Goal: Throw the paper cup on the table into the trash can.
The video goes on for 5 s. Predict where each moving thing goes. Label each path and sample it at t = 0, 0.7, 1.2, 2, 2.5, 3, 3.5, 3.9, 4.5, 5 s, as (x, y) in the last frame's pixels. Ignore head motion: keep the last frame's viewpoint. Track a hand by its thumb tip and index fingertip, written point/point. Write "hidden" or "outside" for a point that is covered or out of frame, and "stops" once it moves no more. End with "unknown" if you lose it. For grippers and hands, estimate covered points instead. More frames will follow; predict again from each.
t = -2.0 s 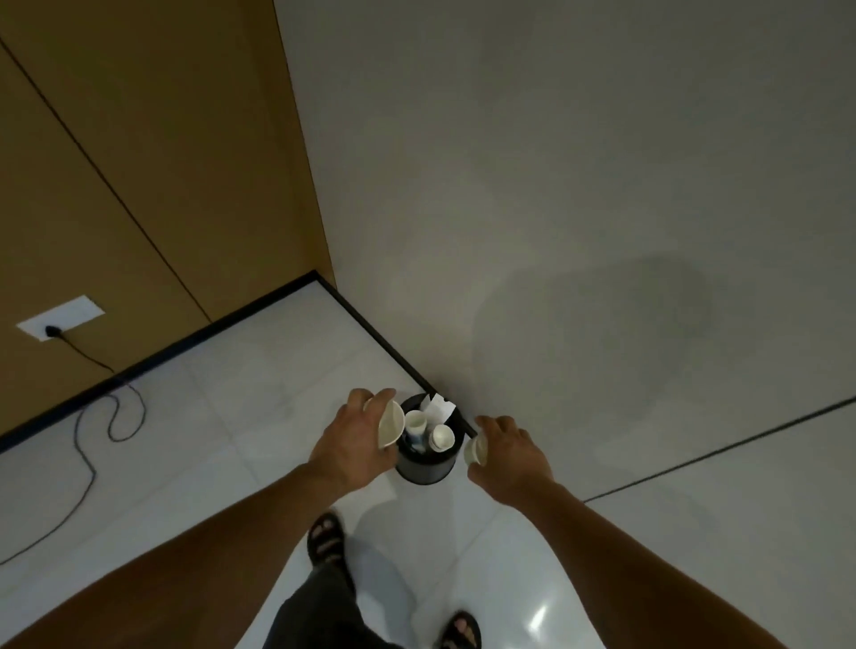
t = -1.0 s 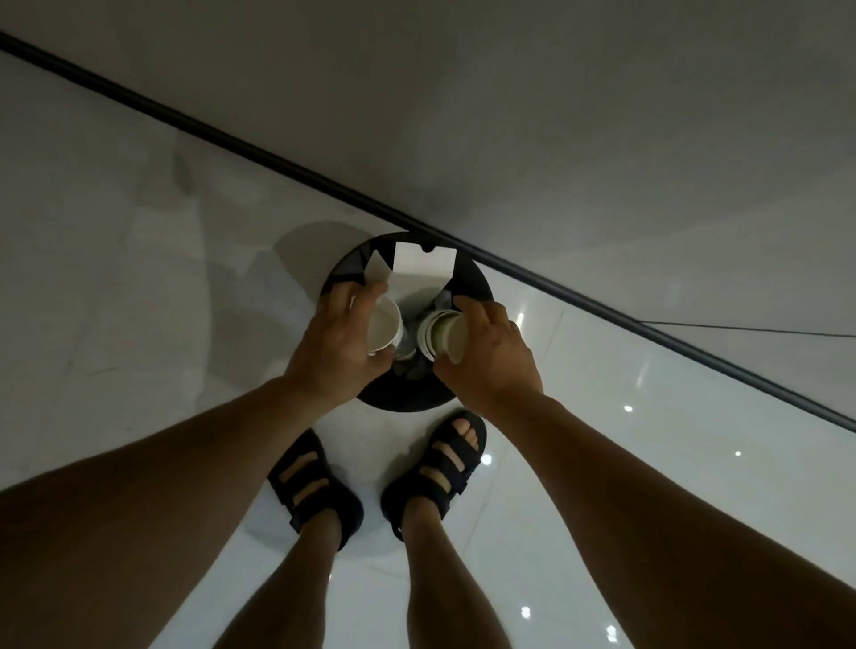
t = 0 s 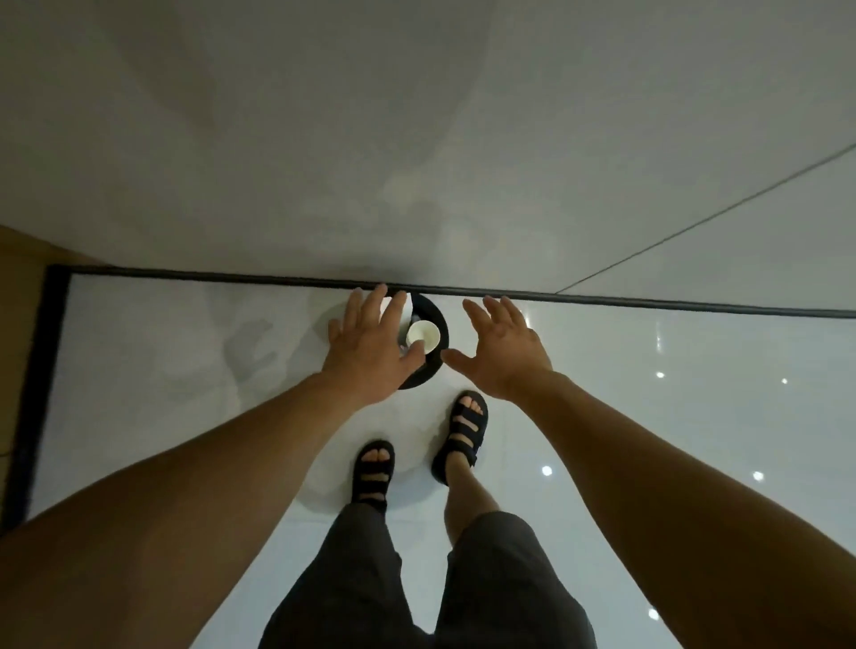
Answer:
left hand: (420, 339)/(399, 290) outside outside outside outside outside outside outside outside outside
right hand: (443, 348)/(471, 294) outside outside outside outside outside outside outside outside outside

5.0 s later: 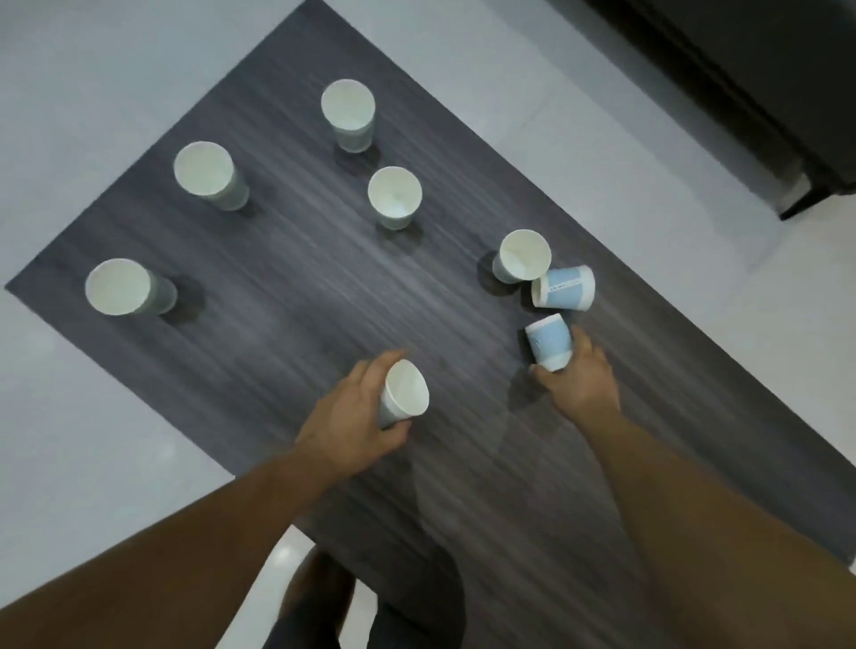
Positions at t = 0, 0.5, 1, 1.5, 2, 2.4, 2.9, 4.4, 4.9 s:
blue and white paper cup: (401, 393) (223, 465) outside outside outside hidden hidden outside outside
blue and white paper cup: (550, 341) (313, 429) outside hidden hidden hidden hidden outside outside
left hand: (410, 424)/(400, 350) (227, 538)/(149, 449) outside unknown
right hand: (530, 367)/(575, 327) (324, 473)/(337, 395) outside unknown

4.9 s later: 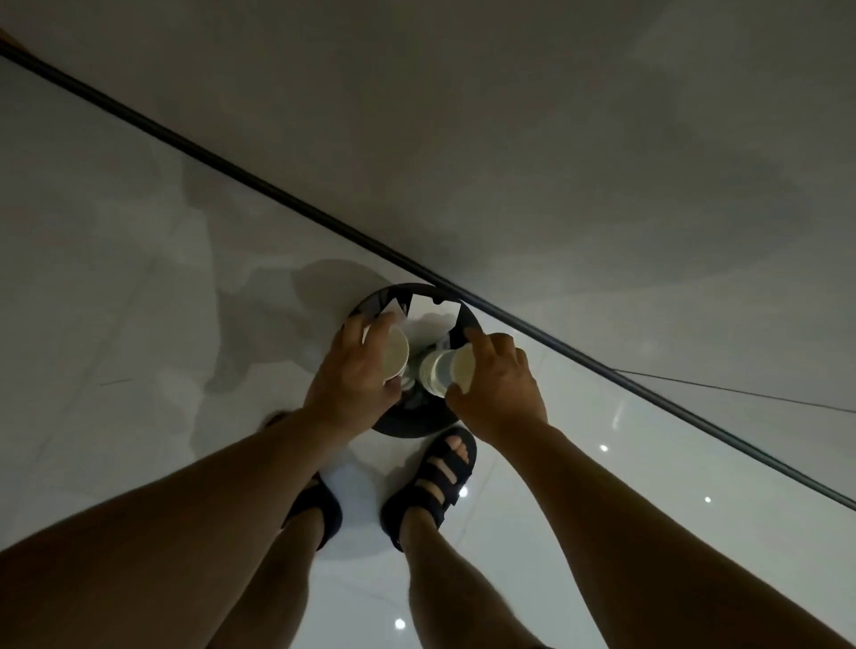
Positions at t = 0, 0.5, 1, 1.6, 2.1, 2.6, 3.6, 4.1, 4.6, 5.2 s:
blue and white paper cup: (389, 352) (400, 371) (400, 371) hidden hidden hidden hidden hidden hidden hidden
left hand: (398, 385)/(391, 317) (409, 403)/(388, 330) (530, 494)/(514, 347) unknown
right hand: (446, 389)/(468, 330) (420, 396)/(447, 334) (608, 482)/(660, 368) unknown

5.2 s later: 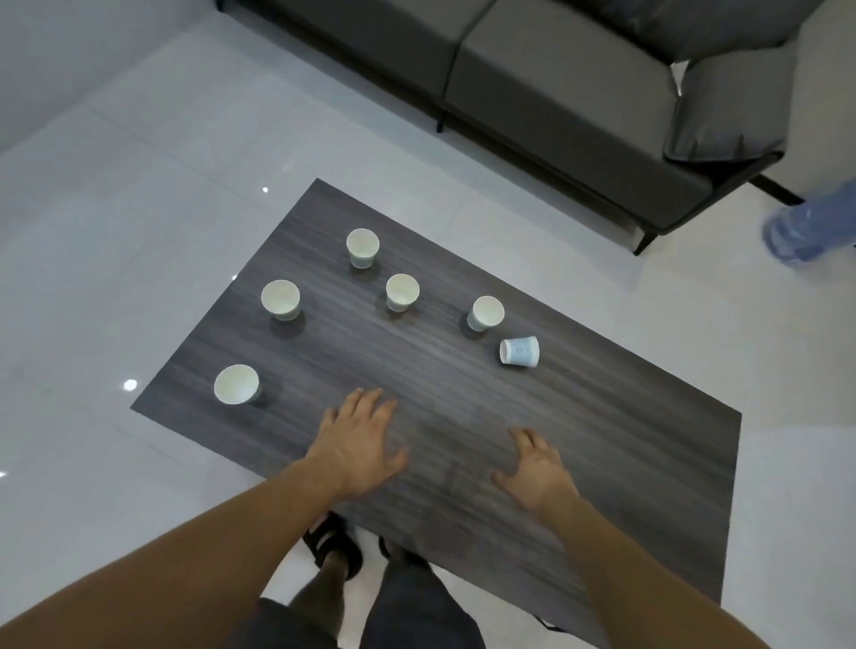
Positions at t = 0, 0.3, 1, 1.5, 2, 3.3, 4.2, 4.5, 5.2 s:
blue and white paper cup: (519, 352) (519, 352) (479, 380) (414, 388) (350, 420) outside outside hidden hidden
blue and white paper cup: (486, 314) (486, 314) (486, 314) (484, 313) (419, 374) outside outside outside hidden
left hand: (407, 447)/(392, 393) (423, 432)/(408, 389) (477, 377)/(459, 346) (426, 388)/(407, 354) (370, 425)/(336, 389) outside outside unknown
right hand: (490, 468)/(513, 425) (514, 400)/(534, 357) (485, 398)/(487, 367) (476, 339)/(482, 291) (417, 383)/(416, 350) outside outside unknown

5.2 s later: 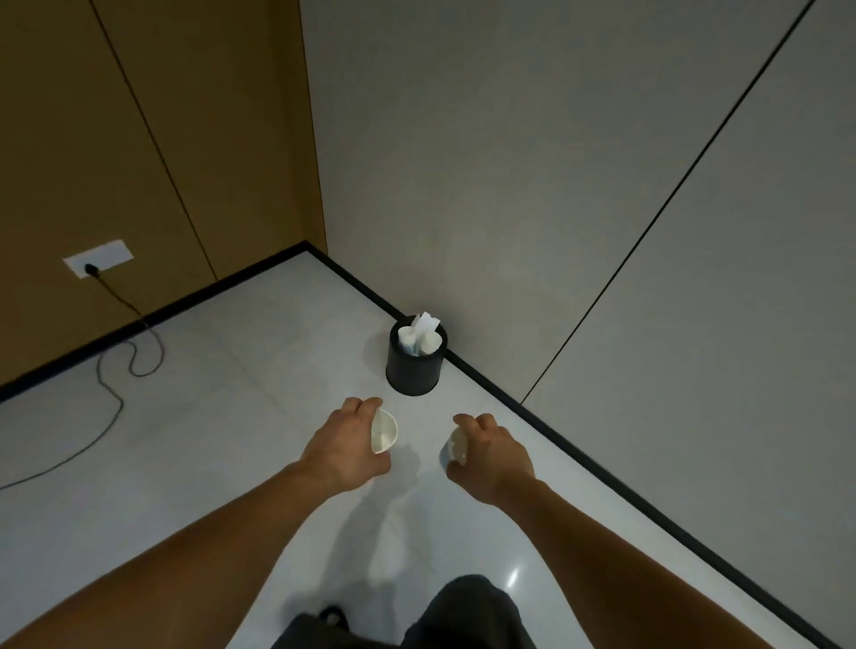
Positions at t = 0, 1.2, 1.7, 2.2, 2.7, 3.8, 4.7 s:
blue and white paper cup: (383, 431) (403, 267) (410, 327) (411, 332) hidden hidden hidden
blue and white paper cup: (455, 447) (435, 285) (433, 331) (429, 336) (429, 336) hidden hidden
left hand: (394, 455)/(377, 395) (405, 274)/(410, 255) (409, 332)/(414, 318) (412, 343)/(411, 320) (436, 274)/(442, 260) (516, 582)/(582, 602) outside
right hand: (446, 465)/(454, 415) (429, 286)/(445, 277) (427, 332)/(442, 325) (417, 342)/(437, 329) (447, 281)/(469, 277) (476, 644)/outside unknown

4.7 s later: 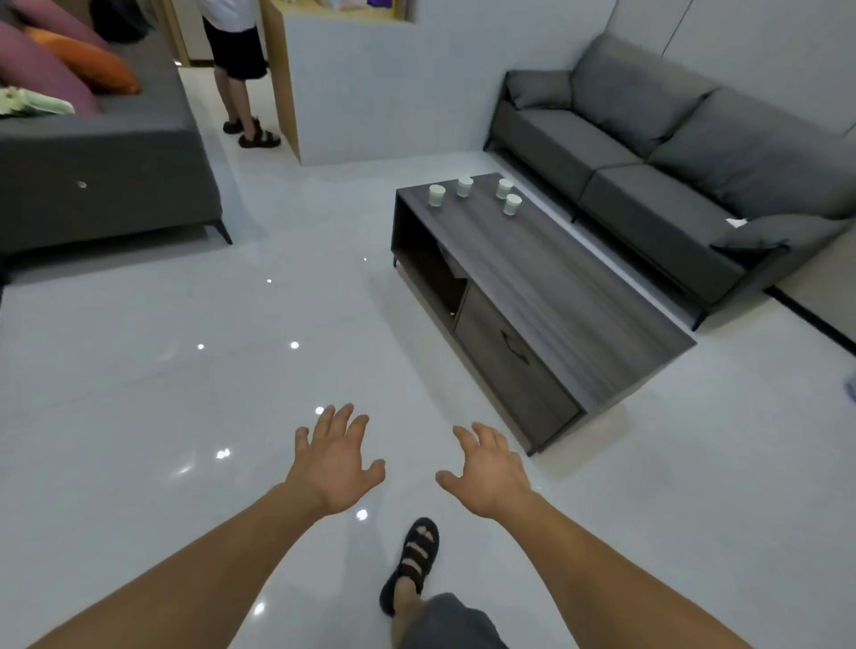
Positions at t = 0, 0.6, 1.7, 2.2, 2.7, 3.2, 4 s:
blue and white paper cup: (436, 195) (436, 195) (436, 195) (436, 195) (427, 177) (426, 174) (356, 150)
blue and white paper cup: (464, 186) (464, 186) (464, 186) (464, 186) (464, 186) (463, 186) (379, 155)
left hand: (381, 454)/(361, 408) (392, 267)/(374, 248) (418, 150)/(412, 140) (409, 153)/(408, 147) (423, 172)/(422, 165) (428, 174)/(427, 165) (364, 151)/(344, 142)
right hand: (438, 469)/(459, 421) (441, 276)/(454, 255) (441, 169)/(453, 167) (428, 174)/(440, 169) (425, 170)/(435, 173) (458, 182)/(468, 174) (382, 151)/(371, 144)

